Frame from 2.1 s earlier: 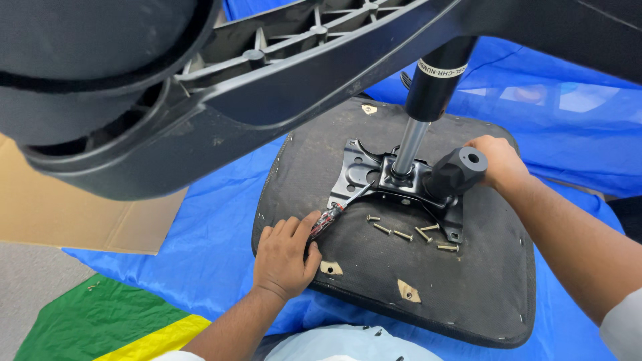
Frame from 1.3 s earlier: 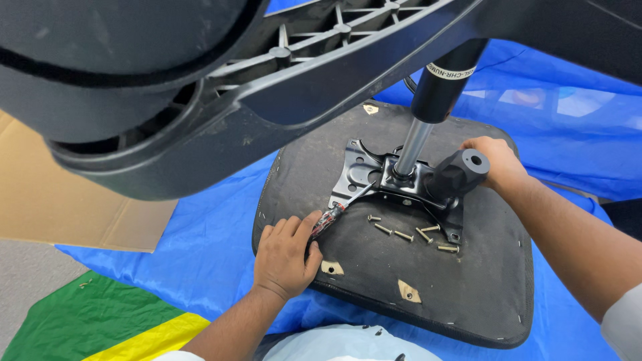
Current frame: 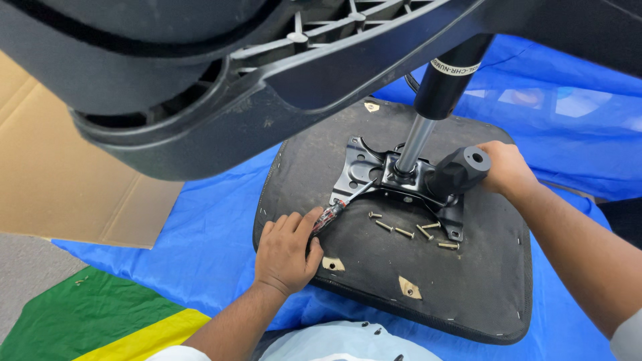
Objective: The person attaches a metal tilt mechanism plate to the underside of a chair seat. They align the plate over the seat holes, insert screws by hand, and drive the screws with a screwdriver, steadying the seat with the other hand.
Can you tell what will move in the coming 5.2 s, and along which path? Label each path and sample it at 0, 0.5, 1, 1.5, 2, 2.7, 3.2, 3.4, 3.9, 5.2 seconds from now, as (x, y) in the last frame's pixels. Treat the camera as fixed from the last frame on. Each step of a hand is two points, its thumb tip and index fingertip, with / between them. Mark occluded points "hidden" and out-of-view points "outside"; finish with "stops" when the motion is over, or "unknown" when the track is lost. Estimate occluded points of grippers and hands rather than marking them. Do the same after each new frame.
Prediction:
screwdriver with red and black handle: (329, 214) (330, 213) (328, 212) (329, 213) (328, 213) (328, 215) (325, 216) (320, 215) (313, 213) (259, 69)
silver screw: hidden (470, 200) (465, 218) stops
black wheeled chair base with gas cylinder: (471, 24) (471, 24) (471, 24) (471, 24) (471, 24) (457, 35) (457, 45) (453, 46) (442, 28) (332, 44)
left hand: (315, 242)/(317, 209) (314, 242)/(316, 208) (313, 241)/(315, 208) (313, 241)/(315, 208) (313, 242)/(315, 209) (314, 242)/(316, 209) (310, 241)/(314, 209) (306, 241)/(310, 209) (298, 239)/(302, 207) (258, 59)/(252, 58)
right hand: (475, 171)/(470, 158) (472, 207)/(476, 197) (464, 227)/(477, 213) (461, 221)/(472, 204) (461, 124)/(509, 74) (413, 59)/(421, 52) (420, 64)/(432, 56) (417, 63)/(432, 58) (409, 60)/(415, 73) (374, 230)/(385, 211)

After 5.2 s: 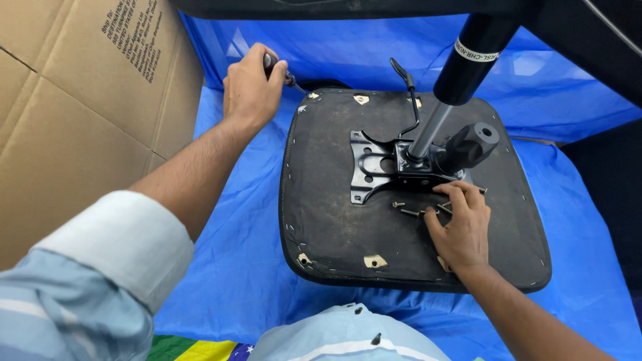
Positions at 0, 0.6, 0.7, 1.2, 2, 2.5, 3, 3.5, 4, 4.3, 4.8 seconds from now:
screwdriver with red and black handle: (282, 74) (288, 65) (289, 64) (290, 60) (290, 59) (292, 59) (288, 59) (289, 64) (289, 66) (292, 63) (295, 60)
left hand: (283, 63)/(272, 64) (290, 44)/(277, 45) (293, 43)/(280, 42) (294, 34)/(282, 37) (296, 34)/(284, 34) (297, 22)/(287, 26) (289, 27)/(277, 30) (289, 31)/(278, 38) (293, 28)/(281, 40) (297, 24)/(285, 30) (301, 22)/(290, 28)
right hand: (426, 213)/(433, 192) (430, 202)/(445, 183) stops

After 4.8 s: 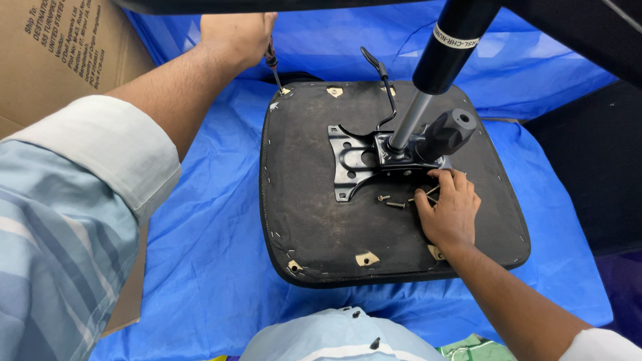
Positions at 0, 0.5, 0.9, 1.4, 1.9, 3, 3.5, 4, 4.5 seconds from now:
screwdriver with red and black handle: (270, 56) (266, 61) (268, 60) (269, 61) (273, 69) (274, 77) (277, 74) stops
black wheeled chair base with gas cylinder: (475, 5) (475, 5) (475, 5) (475, 5) (475, 5) outside outside outside outside
left hand: (273, 14)/(262, 21) (266, 19)/(254, 27) (270, 19)/(256, 23) (268, 22)/(253, 27) (275, 29)/(268, 27) (276, 35)/(269, 14) (277, 34)/(264, 38) (283, 33)/(266, 32) (284, 31)/(269, 31)
right hand: (419, 192)/(431, 173) (419, 192)/(431, 174) (419, 192)/(431, 174) (420, 192)/(431, 174) (420, 194)/(430, 174) (413, 31)/(419, 33) (422, 16)/(432, 20) (419, 31)/(434, 28) (447, 173)/(467, 153)

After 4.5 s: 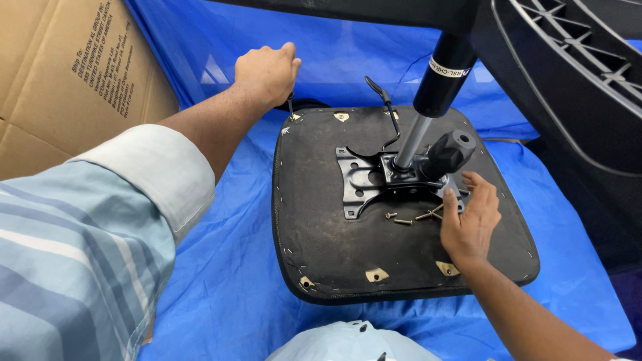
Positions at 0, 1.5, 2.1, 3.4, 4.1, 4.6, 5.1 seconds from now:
right hand: (447, 191)/(465, 172) (440, 199)/(459, 182) stops

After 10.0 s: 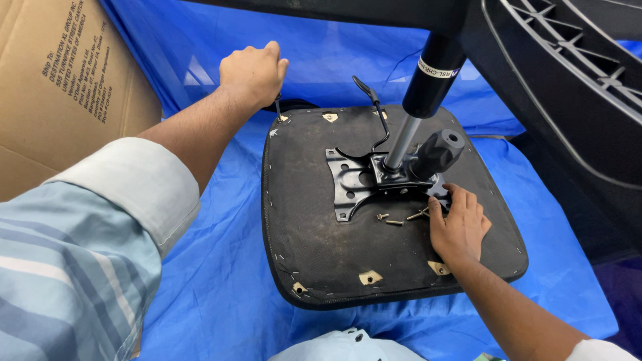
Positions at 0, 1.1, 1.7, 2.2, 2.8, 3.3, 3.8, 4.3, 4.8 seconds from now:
screwdriver with red and black handle: (277, 101) (279, 104) (280, 109) (281, 107) (304, 161) (308, 188) stops
left hand: (283, 64)/(268, 61) (289, 61)/(275, 66) (280, 71)/(266, 64) (281, 67)/(271, 70) (312, 186)/(316, 167) (307, 179)/(294, 153) (281, 131)/(289, 114) (284, 133)/(295, 112) (287, 137)/(290, 135)

